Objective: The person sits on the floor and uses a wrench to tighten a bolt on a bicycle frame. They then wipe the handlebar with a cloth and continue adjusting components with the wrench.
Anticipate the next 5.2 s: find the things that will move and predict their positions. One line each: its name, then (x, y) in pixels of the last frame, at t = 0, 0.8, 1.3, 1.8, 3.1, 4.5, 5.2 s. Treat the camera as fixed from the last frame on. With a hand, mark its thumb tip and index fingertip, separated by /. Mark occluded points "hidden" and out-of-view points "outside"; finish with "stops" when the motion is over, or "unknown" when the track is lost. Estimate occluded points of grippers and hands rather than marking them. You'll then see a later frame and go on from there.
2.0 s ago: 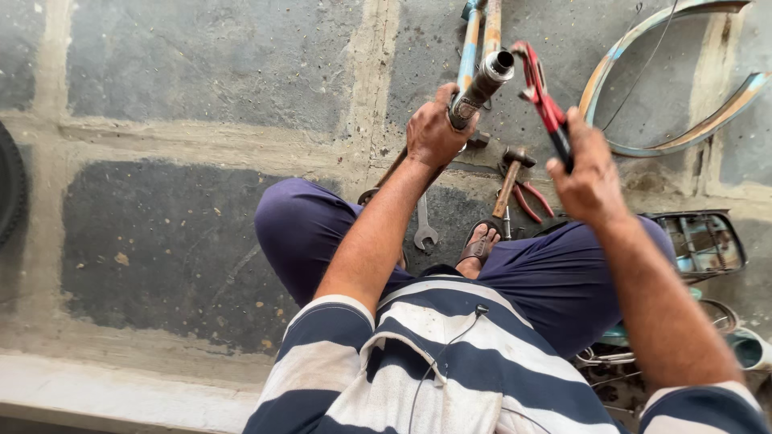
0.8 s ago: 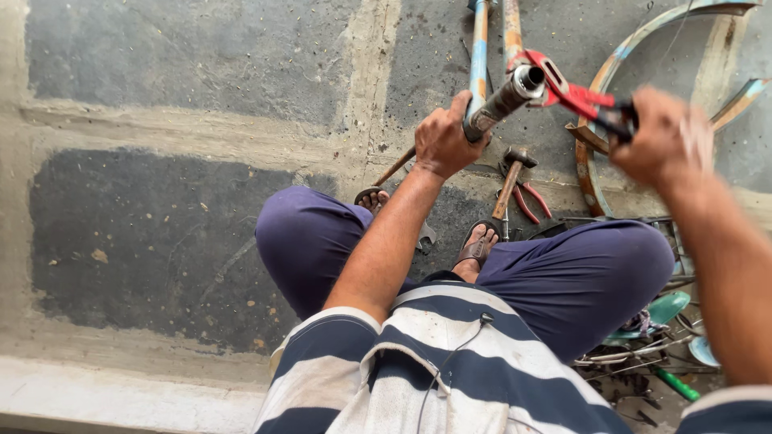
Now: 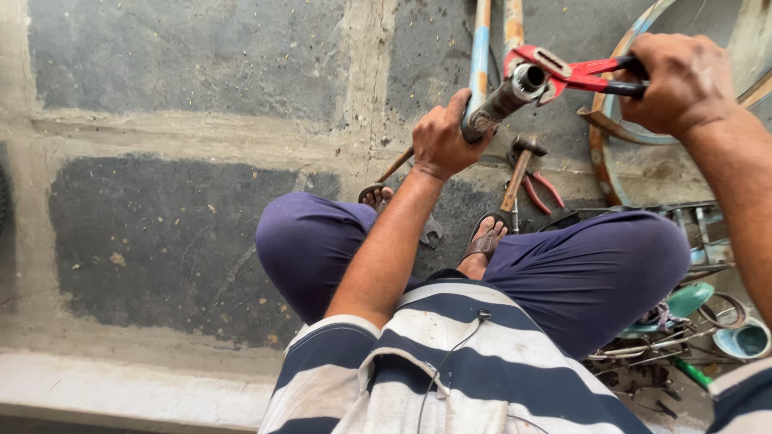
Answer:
red pipe wrench pliers: (577, 76) (480, 158) (520, 169) hidden hidden hidden hidden
rusty blue bicycle frame with fork: (482, 84) (465, 62) (500, 67) (534, 68) (575, 53) (585, 51) (585, 51)
purple and white patterned cloth: (654, 318) (654, 318) (654, 318) (654, 318) (631, 261) outside outside
left hand: (491, 123)/(469, 88) (474, 139)/(450, 107) (537, 69)/(520, 54) (560, 44)/(541, 30) (606, 8)/outside outside outside
right hand: (635, 72)/(647, 75) (457, 183)/(460, 199) (483, 211)/(494, 196) (747, 307)/(747, 310) (628, 249)/(620, 251) (625, 349)/(635, 347) (605, 369)/(620, 377)

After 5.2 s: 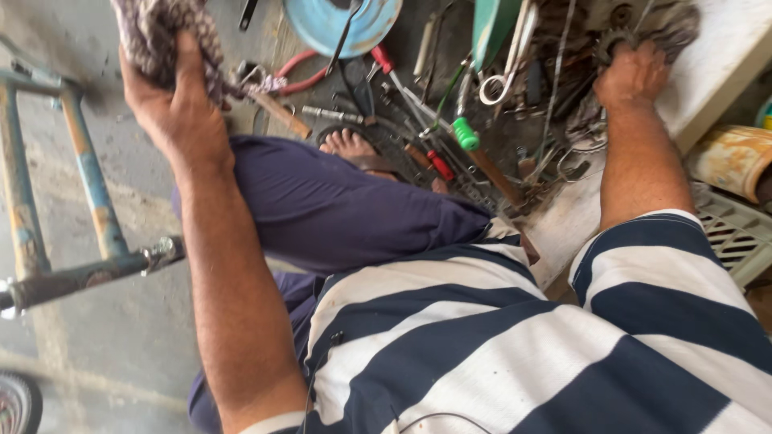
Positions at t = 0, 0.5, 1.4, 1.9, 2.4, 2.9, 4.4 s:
purple and white patterned cloth: (169, 36) (170, 35) (167, 35) (169, 33) (182, 43) (305, 100) (180, 84)
dirty brown rag: (661, 34) (660, 47) (618, 63) (644, 24) outside (357, 47) (361, 24)
left hand: (186, 39)/(160, 18) (191, 42)/(166, 22) (189, 38)/(163, 17) (191, 39)/(162, 16) (186, 51)/(176, 23) (296, 129)/(286, 75) (142, 91)/(162, 80)
right hand: (598, 77)/(622, 54) (561, 76)/(567, 36) (617, 72)/(625, 60) outside outside (398, 7)/(383, 2) outside

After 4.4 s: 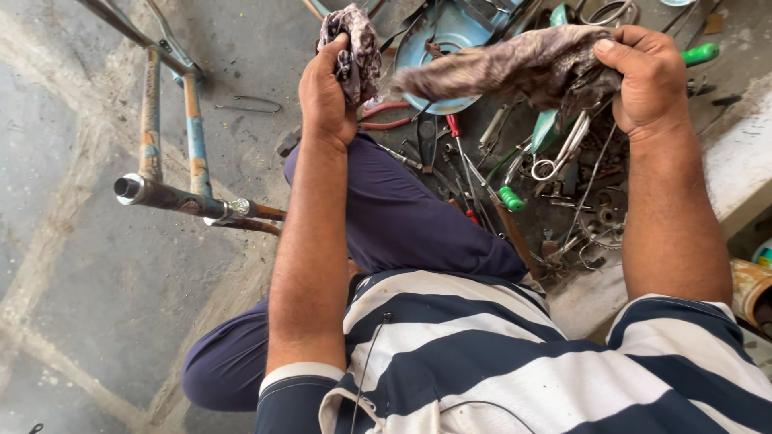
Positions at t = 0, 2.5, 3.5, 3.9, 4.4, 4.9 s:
rusty blue bicycle frame with fork: (197, 151) (197, 151) (221, 143) (221, 144) (221, 144) (227, 137)
purple and white patterned cloth: (353, 51) (321, 208) (335, 220) stops
dirty brown rag: (519, 68) hidden (511, 117) (505, 119) (519, 108) (598, 66)
left hand: (339, 38)/(351, 39) (334, 213)/(317, 198) (350, 212)/(341, 207) (348, 209)/(339, 207) (348, 213)/(339, 207) (350, 216)/(340, 208)

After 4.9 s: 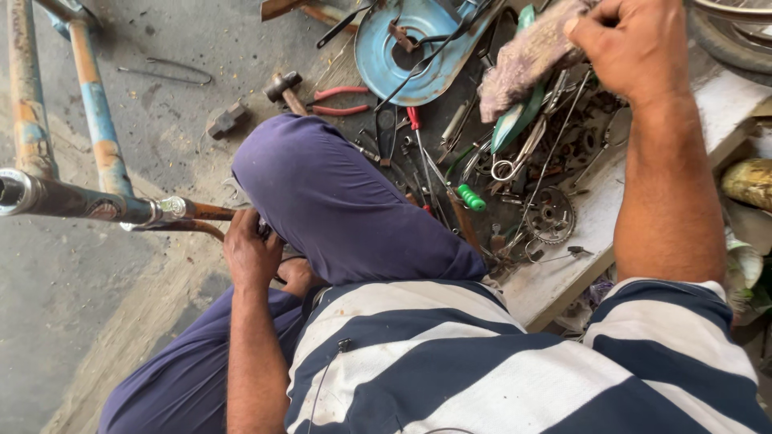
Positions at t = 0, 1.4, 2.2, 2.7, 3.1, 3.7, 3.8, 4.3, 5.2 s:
rusty blue bicycle frame with fork: (104, 145) (428, 101) stops
purple and white patterned cloth: (263, 229) (284, 44) (389, 56) (389, 58) (384, 52) (382, 47) (383, 46) (381, 41) (382, 36)
dirty brown rag: (528, 58) (437, 83) (421, 90) stops
chainring with crank: (550, 216) (550, 216) (550, 216) (550, 216) (550, 216) (550, 216) (550, 216) (564, 205) (591, 181)
green plastic mudguard: (514, 111) (514, 111) (520, 58) (529, 33) (549, 43) (544, 88) stops
chrome rods with coiled loop: (537, 127) (537, 127) (530, 92) (518, 64) (529, 83) (537, 106) stops
left hand: (280, 224)/(267, 215) (289, 37)/(272, 8) (397, 34)/(391, 24) (396, 37)/(390, 26) (395, 34)/(388, 22) (393, 29)/(387, 18) (393, 28)/(386, 17) (389, 26)/(385, 14) (385, 24)/(384, 12)
right hand: (583, 31)/(586, 34) (442, 123)/(450, 104) (483, 94)/(523, 104) (434, 94)/(485, 91) (465, 91)/(502, 90) (498, 176)/(509, 137) (493, 178)/(504, 156) (529, 181)/(533, 177) (584, 174)/(609, 165)

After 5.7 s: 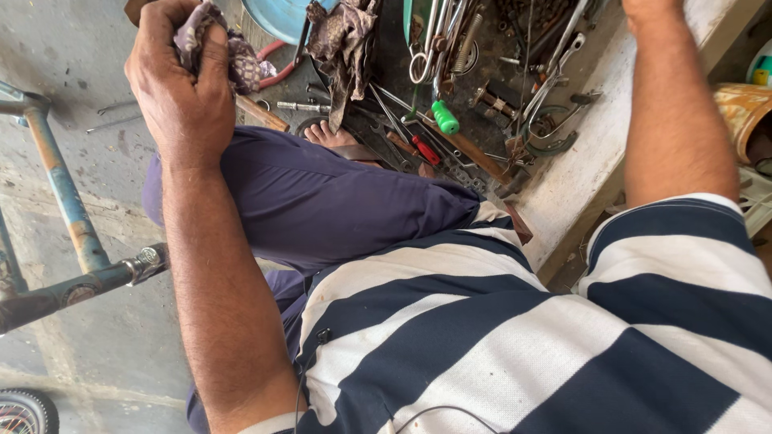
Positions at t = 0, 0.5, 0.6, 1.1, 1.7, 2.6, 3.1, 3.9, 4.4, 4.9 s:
rusty blue bicycle frame with fork: (75, 217) (75, 217) (75, 217) (75, 217) (75, 217) (75, 217) (75, 217) (75, 217) (124, 267) (129, 245)
purple and white patterned cloth: (220, 48) (221, 52) (216, 50) (236, 44) (227, 62) hidden hidden (291, 302) stops
chainring with crank: (617, 24) (612, 11) (628, 10) (643, 21) (643, 21) hidden hidden hidden hidden hidden
small silver lock nut: hidden hidden hidden hidden hidden hidden hidden (121, 400) (28, 301) (18, 372)
left hand: (211, 31)/(202, 22) (212, 35)/(201, 26) (211, 34)/(200, 23) (208, 30)/(193, 13) (201, 37)/(176, 27) (149, 287)/(148, 247) (102, 397)/(111, 383) (122, 408)/(123, 395) (191, 309)/(142, 322) (206, 282)/(153, 299)
right hand: (622, 2)/outside outside (654, 14)/outside (560, 87)/(561, 72) (559, 106)/(556, 91) (229, 190)/(203, 166) unknown

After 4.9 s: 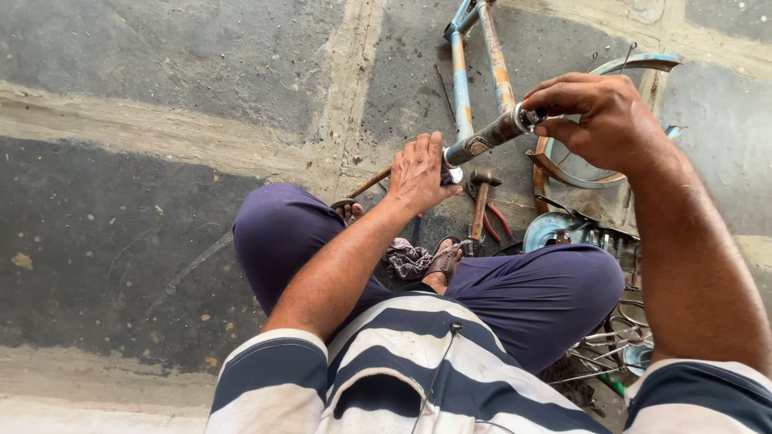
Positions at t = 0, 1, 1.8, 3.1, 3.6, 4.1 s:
rusty blue bicycle frame with fork: (464, 102) (469, 107) (471, 108) (478, 125) (442, 136) (407, 147)
left hand: (458, 193)/(437, 133) (461, 191)/(439, 131) (464, 190)/(442, 130) (490, 170)/(461, 108) unknown
right hand: (533, 129)/(525, 105) (526, 120)/(532, 96) (532, 117)/(528, 102) (611, 161)/(613, 140) (449, 222)/(453, 209) (403, 205)/(401, 202)

